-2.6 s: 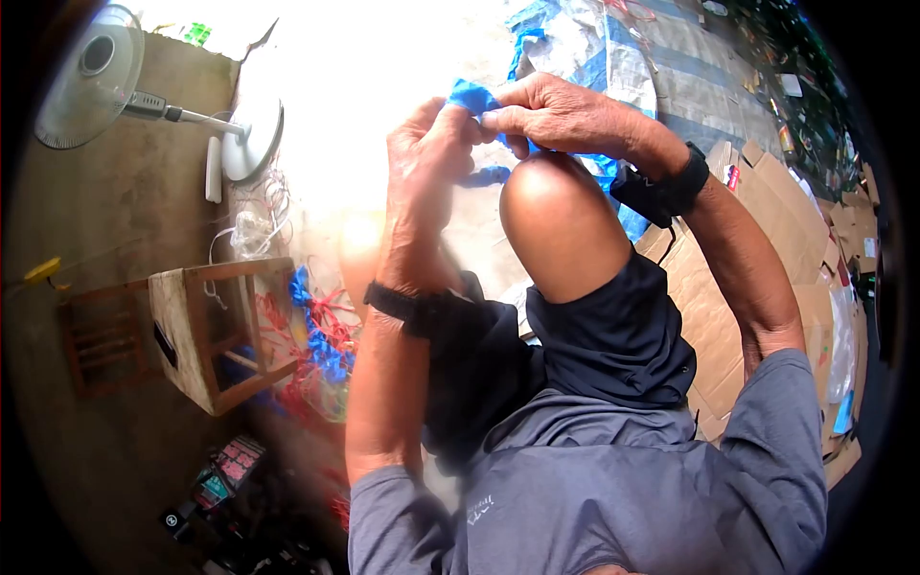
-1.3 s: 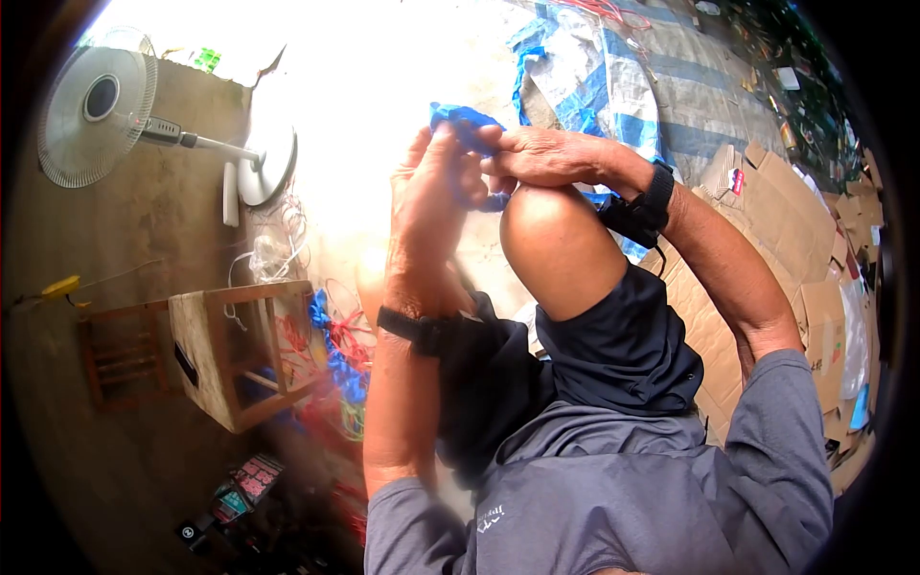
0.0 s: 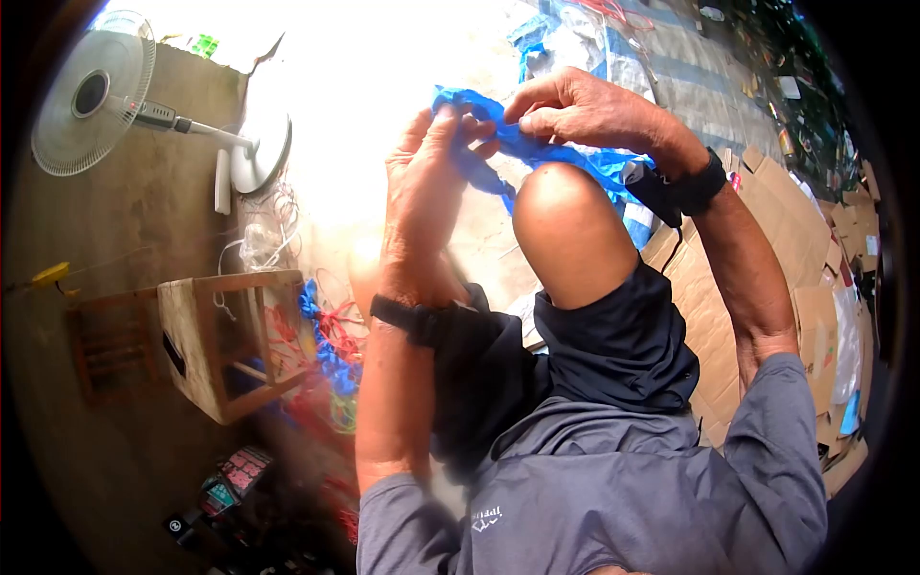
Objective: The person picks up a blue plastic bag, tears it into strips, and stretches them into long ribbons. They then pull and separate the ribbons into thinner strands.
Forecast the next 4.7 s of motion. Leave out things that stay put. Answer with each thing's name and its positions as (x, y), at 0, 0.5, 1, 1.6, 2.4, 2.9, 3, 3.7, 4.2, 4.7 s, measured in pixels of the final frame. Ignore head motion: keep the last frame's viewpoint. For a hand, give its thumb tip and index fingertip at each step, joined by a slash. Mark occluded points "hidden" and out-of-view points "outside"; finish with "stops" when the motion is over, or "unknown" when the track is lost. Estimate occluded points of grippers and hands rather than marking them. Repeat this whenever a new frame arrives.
blue plastic bag strips: (492, 121) (474, 145) (472, 141) (455, 112) (492, 129) (482, 119) (484, 116) (469, 104) (487, 86) (489, 90)
left hand: (447, 107)/(464, 102) (452, 107)/(468, 101) (455, 106)/(470, 91) (461, 115)/(482, 105) (452, 168)/(446, 160) (370, 189)/(372, 191) (356, 192)/(358, 194) (295, 201)/(298, 189) (265, 211)/(272, 204) (224, 257)/(230, 262)
right hand: (531, 122)/(512, 125) (469, 118)/(466, 110) (465, 125)/(448, 98) (463, 125)/(445, 104) (503, 79)/(485, 75) (520, 56)/(508, 51) (527, 47)/(519, 46) (564, 43)/(559, 42) (571, 30)/(561, 37) (571, 32)/(564, 37)

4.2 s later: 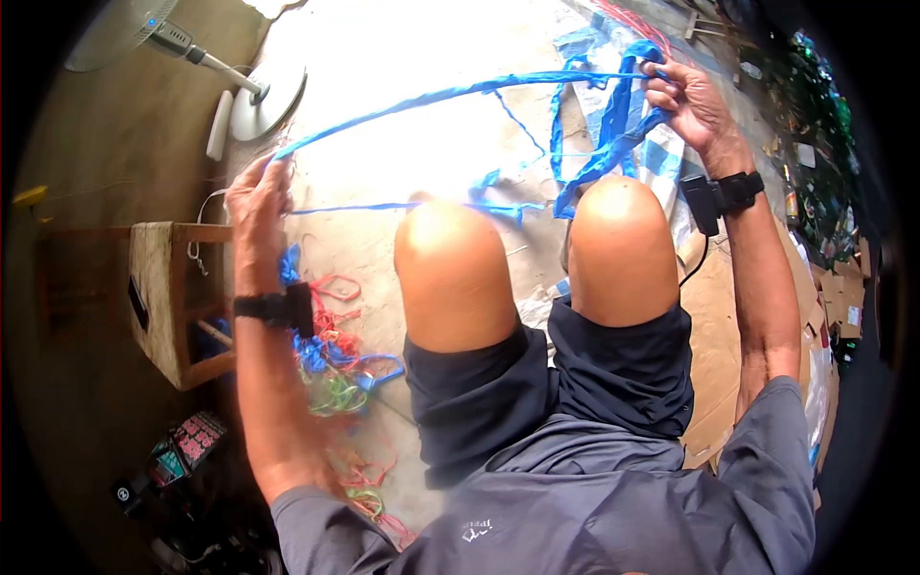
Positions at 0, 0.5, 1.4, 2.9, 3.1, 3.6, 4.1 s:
blue plastic bag strips: (575, 83) (580, 88) (556, 116) (556, 109) (555, 109) (517, 106) (522, 91)
left hand: (281, 155)/(290, 149) (218, 201)/(223, 208) (333, 183)/(336, 176) (553, 72)/(540, 70) (541, 77)/(536, 77) (509, 79)/(517, 92) (510, 79)/(518, 99)
right hand: (658, 57)/(647, 60) (655, 58)/(647, 61) (587, 68)/(584, 62) (568, 85)/(529, 65) (566, 101)/(545, 95) (564, 113)/(525, 100) (551, 124)/(524, 110)

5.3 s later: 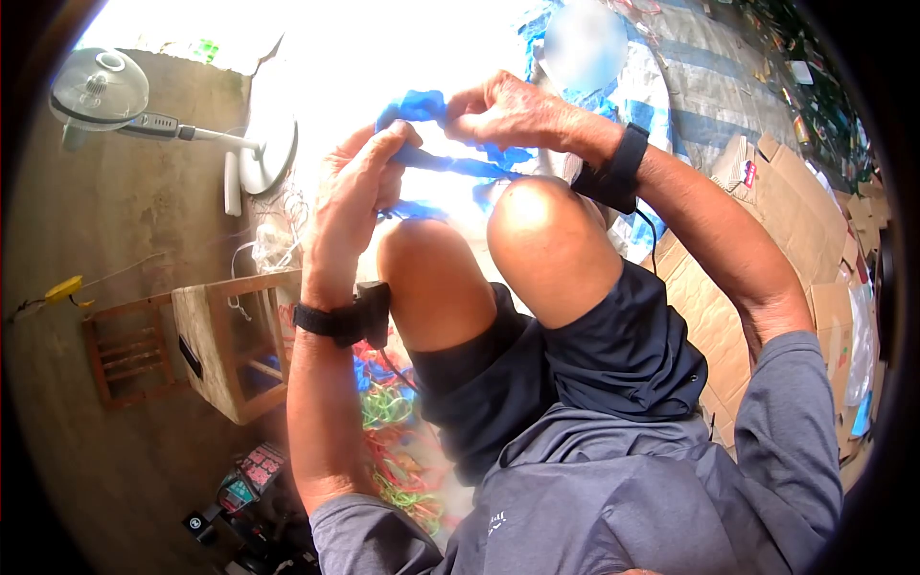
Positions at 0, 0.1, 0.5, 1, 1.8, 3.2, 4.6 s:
blue plastic bag strips: (423, 109) (424, 107) (455, 116) (456, 105) (465, 111) (447, 121) (463, 125)
left hand: (400, 124)/(415, 137) (397, 126)/(411, 138) (395, 131)/(410, 148) (395, 133)/(414, 147) (379, 137)/(399, 150) (412, 118)/(434, 140) (415, 134)/(426, 159)
right hand: (455, 123)/(457, 130) (465, 117)/(469, 126) (485, 84)/(483, 97) (488, 67)/(486, 82) (510, 109)/(499, 96) (463, 67)/(442, 62) (478, 101)/(478, 89)

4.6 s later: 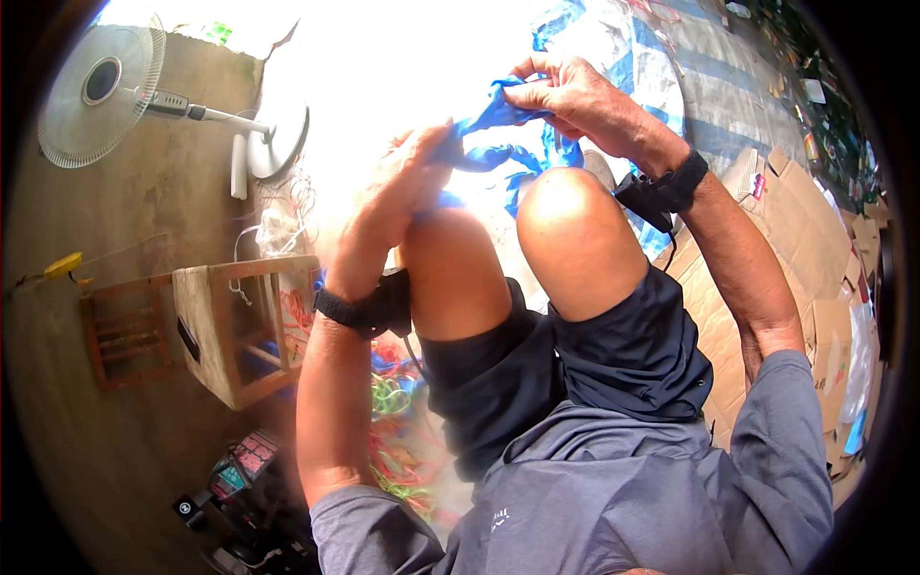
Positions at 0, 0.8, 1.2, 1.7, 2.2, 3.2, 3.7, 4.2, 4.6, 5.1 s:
blue plastic bag strips: (492, 115) (484, 122) (470, 114) (492, 105) (525, 104) (538, 109) (536, 108) (536, 120) (543, 119) (526, 88)
left hand: (443, 120)/(452, 146) (476, 109)/(481, 144) (402, 113)/(413, 141) (368, 119)/(380, 142) (342, 133)/(356, 152) (334, 151)/(345, 170) (333, 164)/(345, 179) (332, 163)/(345, 180) (360, 133)/(371, 160) (392, 86)/(430, 106)
right hand: (510, 92)/(507, 81) (453, 89)/(458, 98) (502, 92)/(512, 100) (573, 85)/(598, 98) (627, 97)/(656, 97) (640, 62)/(657, 70) (656, 32)/(662, 50) (650, 46)/(647, 63) (613, 33)/(596, 49) outside

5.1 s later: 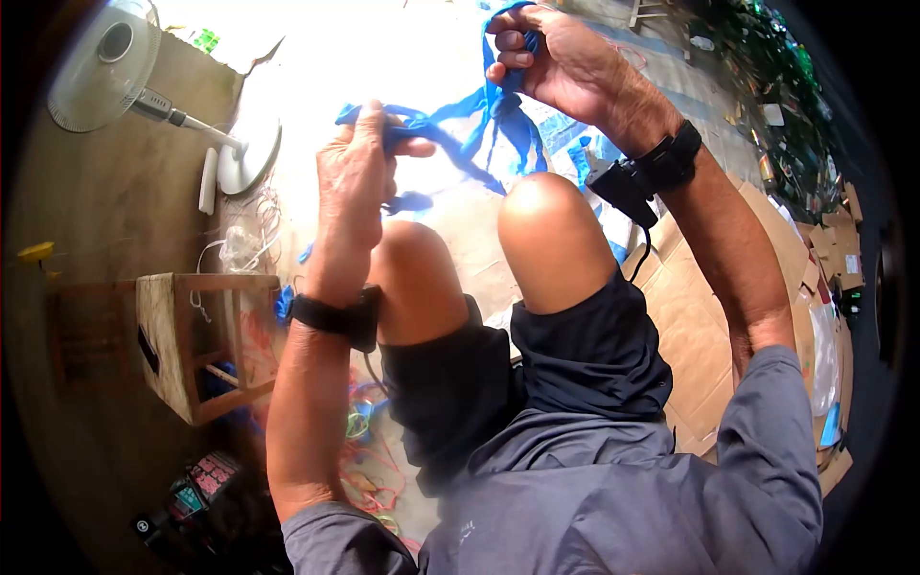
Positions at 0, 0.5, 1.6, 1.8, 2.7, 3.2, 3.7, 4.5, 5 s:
blue plastic bag strips: (489, 106) (460, 111) (460, 103) (452, 115) (433, 155) (439, 149) (448, 142) (437, 130) (453, 154)
left hand: (374, 99)/(404, 119) (398, 88)/(432, 102) (386, 89)/(419, 97) (398, 78)/(429, 85) (390, 109)/(415, 125) (386, 123)/(404, 142) (359, 140)/(374, 154) (294, 131)/(311, 138) (305, 140)/(321, 151)
right hand: (505, 13)/(507, 19) outside outside outside/(450, 11) (456, 13)/(454, 27) outside/(477, 8) (565, 9)/(568, 14) (636, 27)/(631, 45) (649, 25)/(634, 44)

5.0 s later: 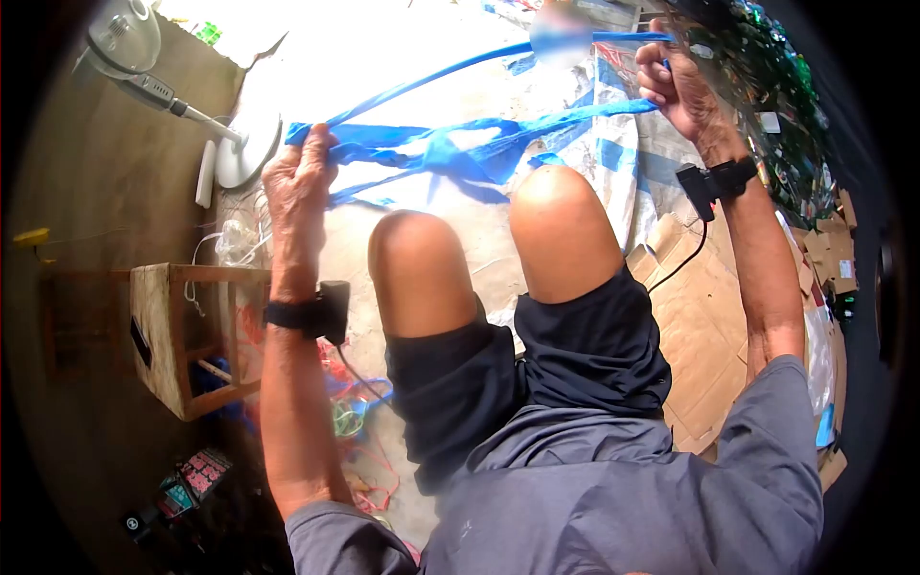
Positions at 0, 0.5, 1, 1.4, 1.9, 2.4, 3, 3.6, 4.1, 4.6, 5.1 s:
blue plastic bag strips: (467, 144) (490, 137) (491, 142) (482, 135) (467, 136) (470, 131) (495, 130) (481, 143) (510, 143) (523, 142) (525, 128)
left hand: (320, 123)/(335, 136) (309, 148)/(318, 160) (312, 162)/(311, 180) (292, 175)/(296, 188) (273, 186)/(286, 204) (260, 193)/(272, 205) (256, 201)/(268, 210) (252, 215)/(264, 220) (246, 219)/(256, 225) (238, 221)/(250, 220) (227, 227)/(238, 231)
right hand: (657, 31)/(642, 48) (640, 77)/(656, 91) (671, 50)/(674, 75) (658, 88)/(668, 99) (674, 82)/(679, 94) (676, 75)/(676, 87) (698, 71)/(700, 86) (696, 98)/(702, 107) (717, 83)/(711, 101) (709, 97)/(702, 96) (721, 105)/(715, 111)

